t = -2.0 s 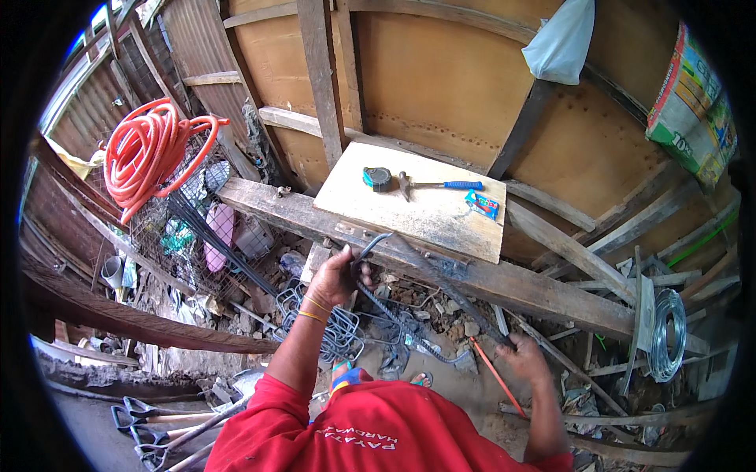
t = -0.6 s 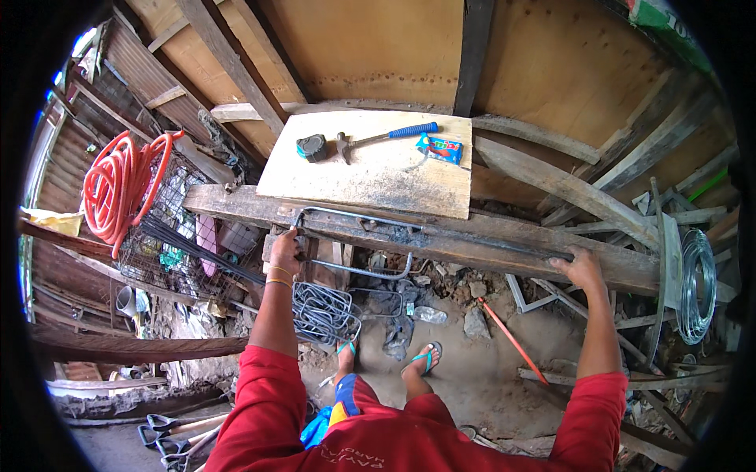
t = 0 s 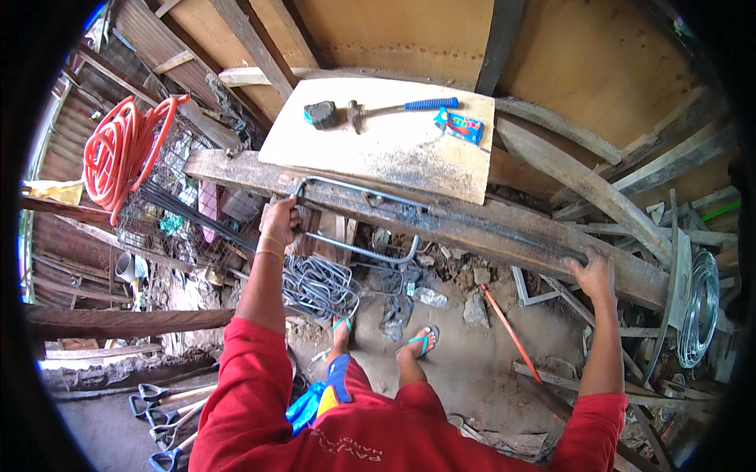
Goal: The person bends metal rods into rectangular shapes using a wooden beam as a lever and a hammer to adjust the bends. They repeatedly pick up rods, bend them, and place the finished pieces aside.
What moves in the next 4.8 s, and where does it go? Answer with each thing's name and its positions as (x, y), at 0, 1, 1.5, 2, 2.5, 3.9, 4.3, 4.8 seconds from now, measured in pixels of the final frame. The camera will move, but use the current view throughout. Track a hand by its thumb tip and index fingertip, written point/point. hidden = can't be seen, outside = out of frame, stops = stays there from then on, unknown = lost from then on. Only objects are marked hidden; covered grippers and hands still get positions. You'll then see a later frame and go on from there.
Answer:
rectangular bent steel rod: (358, 219) (360, 219) (363, 217) (362, 216) (367, 207) (358, 217) stops
long dark metal pipe: (510, 235) (512, 232) (514, 231) (513, 229) (516, 230) (486, 294) (481, 290) (388, 309)
left hand: (293, 195)/(295, 201) (300, 195)/(305, 200) (299, 195)/(305, 200) (299, 194)/(306, 199) (300, 187)/(302, 195) (420, 324)/(426, 321) (522, 335)/(519, 347) (385, 356)/(376, 360)
right hand: (569, 261)/(585, 253) (570, 259)/(583, 252) (571, 258)/(584, 250) (574, 254)/(584, 251) (581, 259)/(586, 271) (520, 369)/(520, 375) (512, 381)/(511, 384) (347, 379)/(349, 382)

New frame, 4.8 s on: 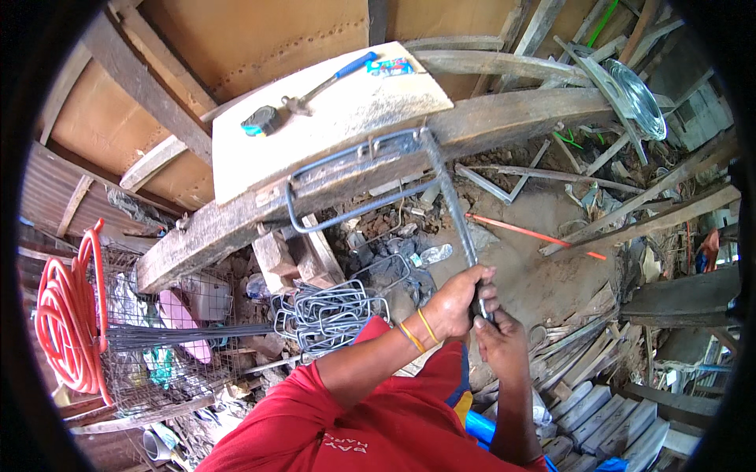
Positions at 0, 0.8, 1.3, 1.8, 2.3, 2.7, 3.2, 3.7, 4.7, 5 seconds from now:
rectangular bent steel rod: (360, 183) (365, 183) (364, 185) (363, 183) (358, 143) (410, 131) (412, 213) (426, 203) stops
long dark metal pipe: (458, 224) (476, 227) (486, 256) (479, 230) (537, 201) (528, 184) (501, 112) (517, 98) (502, 164) (524, 136)
left hand: (492, 265)/(486, 278) (287, 221)/(298, 221) (294, 217)/(302, 216) (292, 213)/(300, 211) (287, 140)/(296, 145) (276, 180)/(307, 160) (372, 279)/(385, 276) (407, 255)/(422, 262) (399, 259)/(408, 263) (396, 261)/(404, 270)
right hand: (479, 321)/(480, 324) (500, 330)/(505, 334) (519, 389)/(525, 390) (513, 343)/(513, 341) (599, 270)/(585, 267) (579, 252)/(586, 258) (571, 121)/(574, 113) (576, 105)/(577, 96) (561, 196)/(568, 211) (585, 151)/(591, 152)

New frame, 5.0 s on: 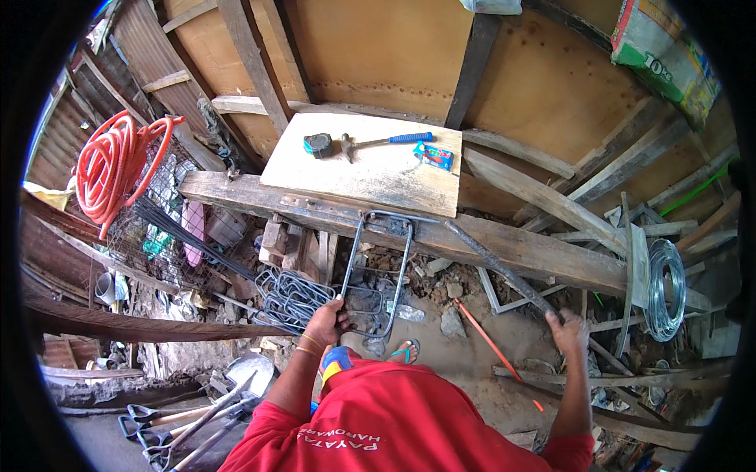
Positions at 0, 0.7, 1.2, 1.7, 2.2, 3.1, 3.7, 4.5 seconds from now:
long dark metal pipe: (506, 271) (503, 239) (495, 226) (480, 253) (483, 239) (482, 245) (474, 249) (443, 294)
right hand: (547, 315)/(558, 319) (554, 254)/(567, 251) (548, 229)/(563, 227) (534, 274)/(545, 274) (534, 249)/(550, 249) (531, 264)/(544, 263) (523, 273)/(541, 273) (447, 357)/(462, 373)

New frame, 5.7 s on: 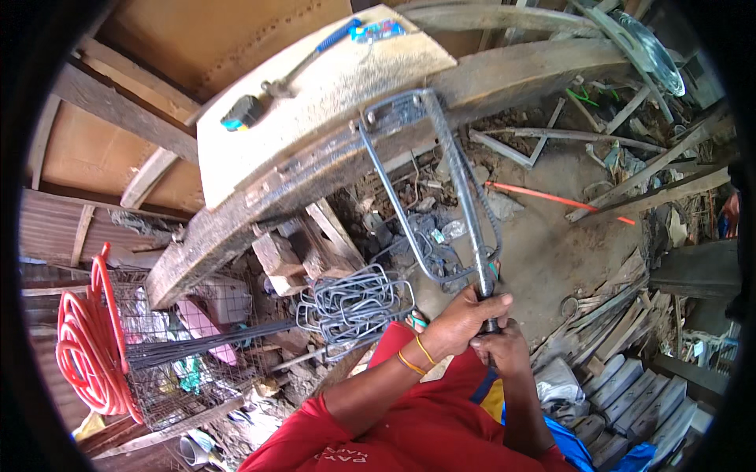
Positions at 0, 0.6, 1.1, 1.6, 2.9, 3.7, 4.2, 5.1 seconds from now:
rectangular bent steel rod: (428, 189) (427, 179) (430, 179) (435, 176) (412, 360) (245, 243) (227, 228) (296, 105)
long dark metal pipe: (464, 206) (499, 254) (471, 204) (469, 205) (411, 136) (395, 124) stops
teal and black tape measure: (242, 113) (242, 113) (242, 113) (242, 113) (242, 113) (242, 113) (235, 120) (406, 58)
left hand: (510, 292)/(501, 303) (419, 291)/(421, 275) (410, 233)/(420, 246) (409, 234)/(426, 248) (407, 388)/(420, 393) (281, 346)/(301, 356) (256, 312)/(275, 325) (275, 166)/(263, 181)
right hand: (479, 338)/(486, 338) (561, 351)/(568, 347) (579, 255)/(586, 243) (586, 227)/(592, 216) (540, 127)/(542, 114) (418, 61)/(404, 41) (246, 130)/(219, 114) (423, 58)/(383, 60)

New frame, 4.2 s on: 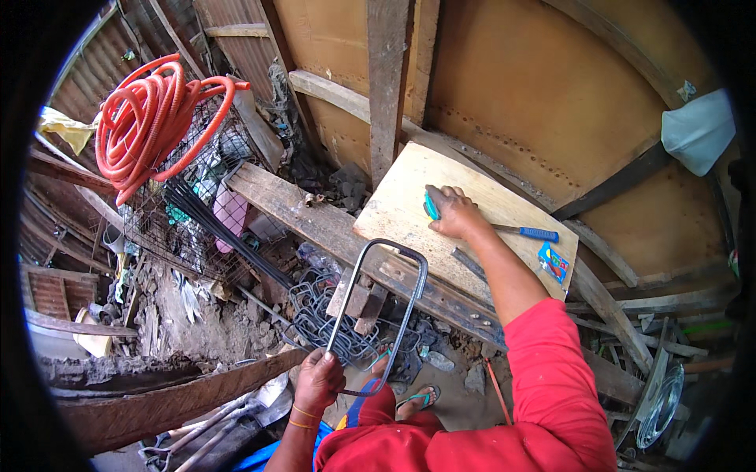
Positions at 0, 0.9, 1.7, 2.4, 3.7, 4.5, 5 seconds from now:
rectangular bent steel rod: (373, 316) (466, 281) stops
teal and black tape measure: (435, 205) (531, 351) (556, 372) (559, 372) (591, 302) (599, 285) (596, 290)
left hand: (329, 354)/(327, 363) (426, 302)/(409, 291) (405, 315)/(395, 317) (413, 305)/(401, 306) (412, 296)/(415, 300) (412, 298)/(415, 300) (415, 289)/(422, 294)
right hand: (432, 224)/(432, 184) (532, 370)/(526, 334) (551, 385)/(550, 357) (551, 385)/(553, 360) (586, 311)/(584, 294) (593, 293)/(589, 275) (591, 296)/(586, 281)

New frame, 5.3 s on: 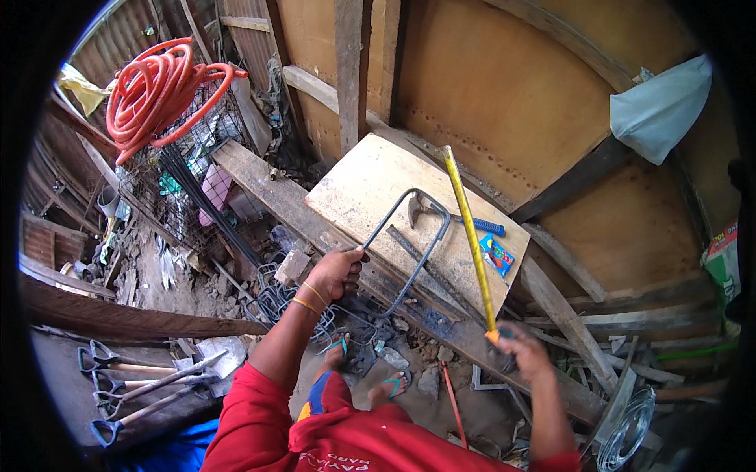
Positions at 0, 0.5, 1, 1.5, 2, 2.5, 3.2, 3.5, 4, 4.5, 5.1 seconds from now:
rectangular bent steel rod: (398, 254) (380, 255) (377, 240) (370, 247) (262, 343) (276, 321) (264, 304) (264, 304) hidden hidden hidden
teal and black tape measure: (503, 346) (415, 387) (406, 379) (409, 382) (439, 410) (438, 403) (385, 193) (365, 190) (377, 197) stops
left hand: (362, 249)/(364, 261) (339, 287)/(349, 298) (339, 276)/(354, 285) (330, 284)/(346, 293) (254, 366)/(262, 373) (269, 332)/(275, 336) (284, 345)/(288, 350) (277, 325)/(281, 327) (278, 350)/(281, 351) (280, 392)/(281, 393) (279, 365)/(280, 364)
right hand: (500, 344)/(498, 325) (414, 377)/(407, 365) (402, 372)/(398, 355) (406, 377)/(401, 359) (439, 411)/(430, 384) (428, 401)/(425, 379) (370, 204)/(370, 169) (342, 193)/(354, 168) outside/(139, 399) unknown

